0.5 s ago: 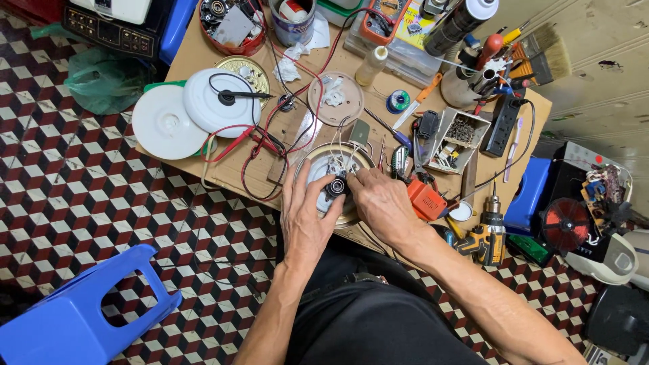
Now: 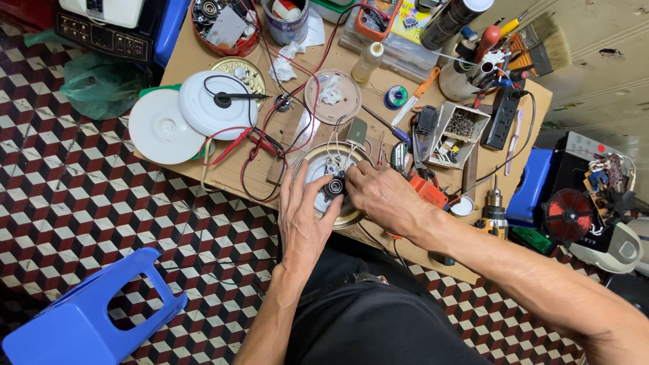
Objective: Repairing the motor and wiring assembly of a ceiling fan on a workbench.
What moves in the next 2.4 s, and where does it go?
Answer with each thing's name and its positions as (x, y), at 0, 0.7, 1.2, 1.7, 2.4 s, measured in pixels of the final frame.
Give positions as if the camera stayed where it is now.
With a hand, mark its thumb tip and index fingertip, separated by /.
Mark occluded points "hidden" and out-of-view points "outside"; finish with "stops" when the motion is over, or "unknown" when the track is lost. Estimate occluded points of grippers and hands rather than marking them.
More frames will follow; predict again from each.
right hand: (363, 195)/(356, 182) (399, 176)/(382, 158) (397, 145)/(395, 144) (384, 147)/(382, 143) (394, 155)/(391, 153)

